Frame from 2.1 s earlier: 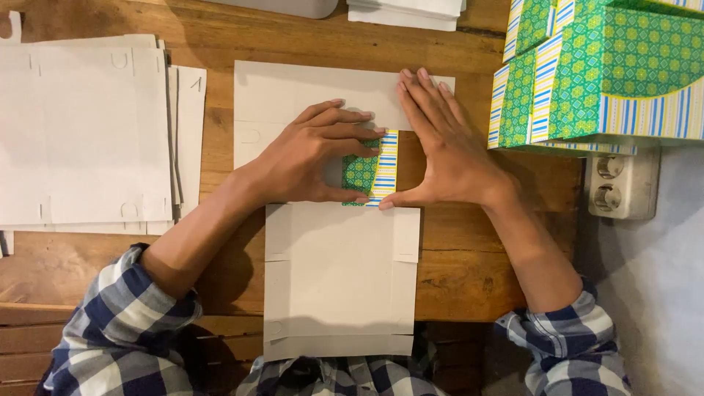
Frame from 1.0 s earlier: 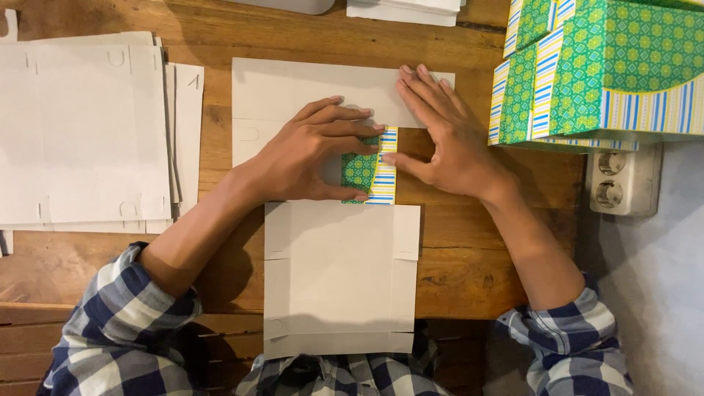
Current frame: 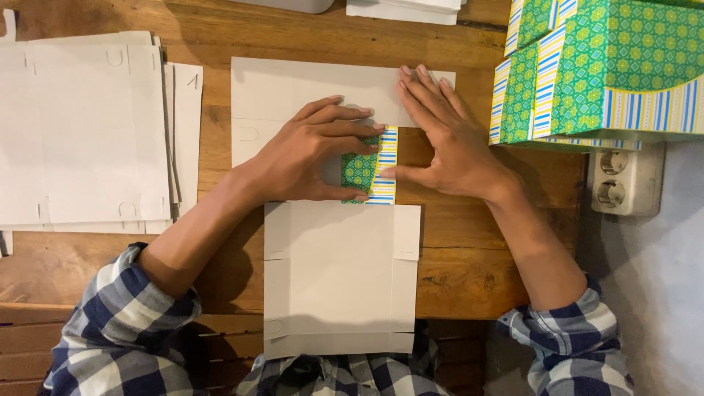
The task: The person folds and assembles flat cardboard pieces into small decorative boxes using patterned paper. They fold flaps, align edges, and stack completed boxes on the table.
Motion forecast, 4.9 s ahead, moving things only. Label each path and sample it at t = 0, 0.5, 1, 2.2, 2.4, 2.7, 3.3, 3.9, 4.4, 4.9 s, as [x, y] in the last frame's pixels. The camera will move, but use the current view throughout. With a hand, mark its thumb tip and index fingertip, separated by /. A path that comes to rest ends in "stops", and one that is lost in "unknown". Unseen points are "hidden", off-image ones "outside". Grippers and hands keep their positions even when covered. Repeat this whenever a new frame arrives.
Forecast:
left hand: [366, 199]/[375, 150] [366, 200]/[377, 150] [365, 202]/[376, 149] [369, 199]/[380, 127] [369, 196]/[372, 133] [369, 197]/[374, 134] [278, 130]/[229, 83] [278, 132]/[227, 83] [287, 150]/[273, 92] [256, 165]/[218, 72]
right hand: [381, 174]/[397, 79] [389, 147]/[399, 80] [382, 195]/[399, 80] [396, 128]/[399, 82] [394, 130]/[399, 80] [394, 141]/[397, 80] [384, 193]/[397, 84] [390, 193]/[350, 139] [387, 191]/[368, 124] [385, 190]/[364, 167]

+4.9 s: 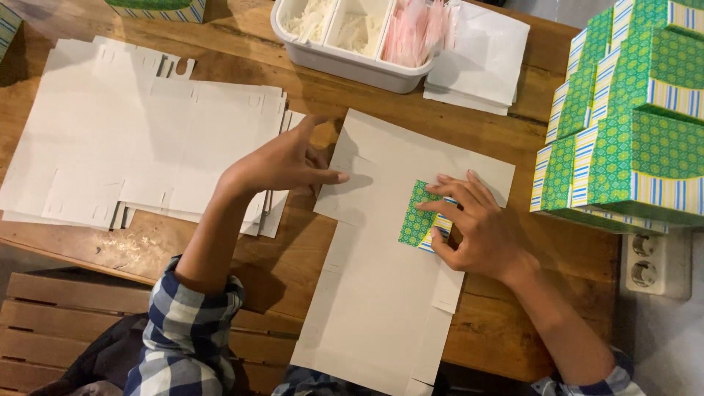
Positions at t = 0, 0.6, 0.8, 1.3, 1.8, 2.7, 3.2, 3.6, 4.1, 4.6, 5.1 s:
green patterned cardboard box blank: [396, 239] [389, 240] [386, 241] [390, 242] [392, 239] [407, 245] stops
left hand: [345, 188]/[329, 120] [368, 172]/[365, 131] [377, 168]/[373, 148] [369, 175]/[388, 159] [381, 196]/[387, 164] [379, 179]/[380, 171] [378, 205]/[387, 158] [369, 232]/[390, 160] [383, 187]/[390, 156] [377, 187]/[386, 151] [371, 215]/[388, 155]
right hand: [436, 232]/[421, 209] [388, 248]/[382, 201] [384, 245]/[380, 199] [380, 237]/[400, 214] [397, 239]/[411, 177] [405, 218]/[394, 181] stops

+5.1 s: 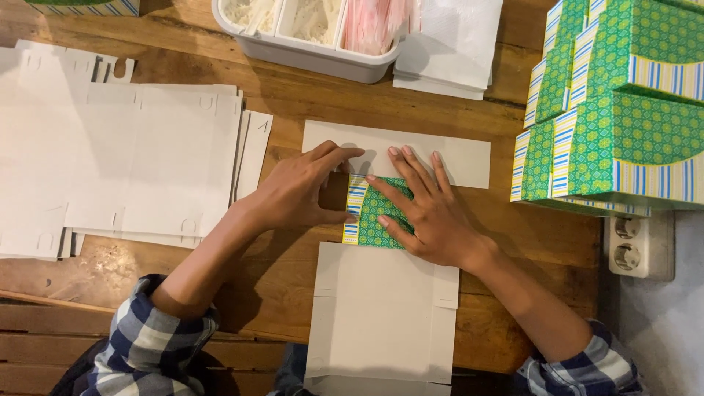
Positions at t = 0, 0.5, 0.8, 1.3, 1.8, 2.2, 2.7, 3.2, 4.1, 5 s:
left hand: [345, 219]/[358, 153] [343, 237]/[359, 158] [343, 237]/[360, 159] [351, 188]/[361, 158] [345, 215]/[361, 160] [343, 250]/[368, 162] [346, 189]/[362, 157] [341, 199]/[356, 156] [346, 223]/[360, 146] [346, 190]/[354, 143]
right hand: [380, 218]/[368, 179] [380, 217]/[368, 178] [380, 217]/[367, 179] [380, 216]/[367, 178] [379, 216]/[367, 177] [379, 217]/[368, 179] [381, 217]/[368, 179] [379, 217]/[367, 179] [380, 218]/[367, 179] [391, 216]/[387, 170]

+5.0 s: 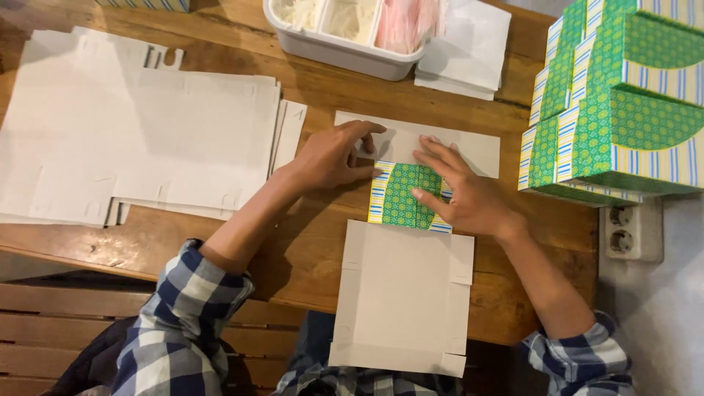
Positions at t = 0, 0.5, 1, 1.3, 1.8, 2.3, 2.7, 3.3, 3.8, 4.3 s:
green patterned cardboard box blank: [409, 229] [407, 233] [419, 264] [441, 246] [396, 234] [388, 224] [382, 230] stops
left hand: [374, 173]/[383, 131] [381, 157]/[378, 120] [305, 88]/[359, 95] [327, 143]/[395, 145] [378, 199]/[389, 168] [340, 158]/[329, 156] [384, 171]/[387, 149] [418, 250]/[419, 206] [404, 236]/[410, 192] [416, 224]/[429, 186]
right hand: [415, 197]/[412, 156] [404, 185]/[415, 169] [471, 181]/[472, 152] [543, 159]/[530, 145] [458, 169]/[466, 158] [471, 172]/[463, 170] [456, 200]/[451, 188] [482, 177]/[465, 196] [422, 214]/[424, 193] [411, 218]/[426, 190]

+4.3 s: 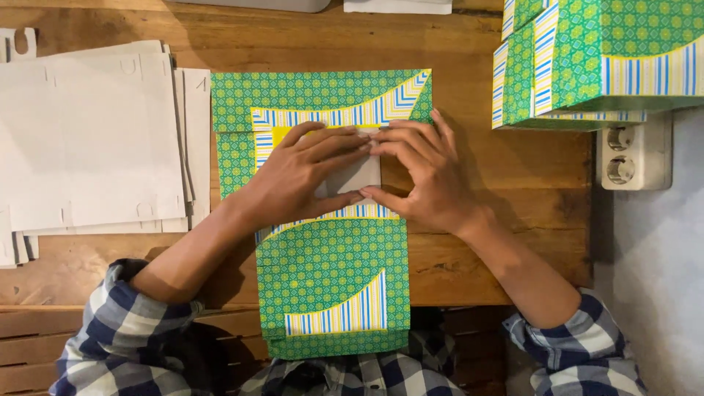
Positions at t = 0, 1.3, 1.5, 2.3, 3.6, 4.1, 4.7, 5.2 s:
left hand: [365, 199]/[373, 150] [365, 201]/[365, 142] [365, 202]/[365, 144] [365, 203]/[365, 143] [362, 203]/[366, 142] [353, 349]/[433, 358] [398, 351]/[429, 361] [578, 312]/[570, 325]
right hand: [359, 191]/[372, 153] [375, 173]/[370, 109] [373, 196]/[370, 108] [373, 137]/[371, 110] [373, 132]/[373, 111] [371, 196]/[374, 110] [373, 136]/[375, 110] [372, 135]/[373, 105]

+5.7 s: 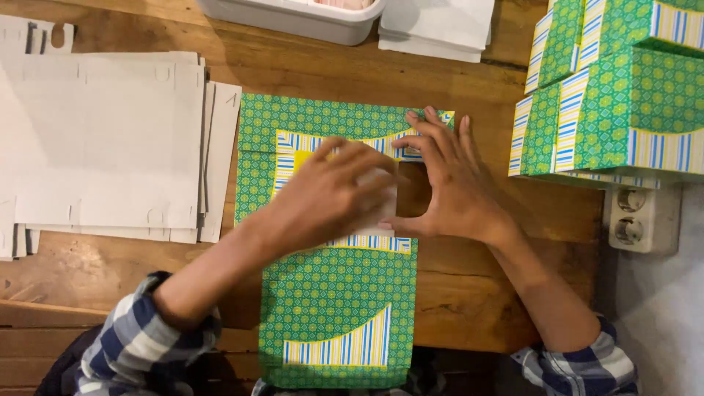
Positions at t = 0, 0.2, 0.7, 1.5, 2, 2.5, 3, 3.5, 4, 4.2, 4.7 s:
green patterned cardboard box blank: [340, 238] [339, 233] [340, 239] [332, 248] [337, 245] [339, 243] [333, 248] [342, 251] [380, 259] [380, 255] [388, 252]
left hand: [388, 210]/[391, 189] [370, 202]/[369, 153] [364, 205]/[352, 145] [315, 246]/[228, 194] [318, 243]/[234, 194] [304, 205]/[241, 161] [280, 171]/[247, 141] [294, 207]/[280, 123] [306, 226]/[284, 145] [304, 235]/[273, 159] [339, 214]/[354, 185]
right hand: [379, 230]/[392, 145] [379, 235]/[392, 144] [393, 177]/[395, 153] [397, 211]/[339, 194] [400, 209]/[341, 193] [351, 219]/[339, 192] [356, 224]/[346, 197] [355, 226]/[345, 188] [353, 245]/[341, 192] [353, 242]/[342, 192] [351, 238]/[366, 211]

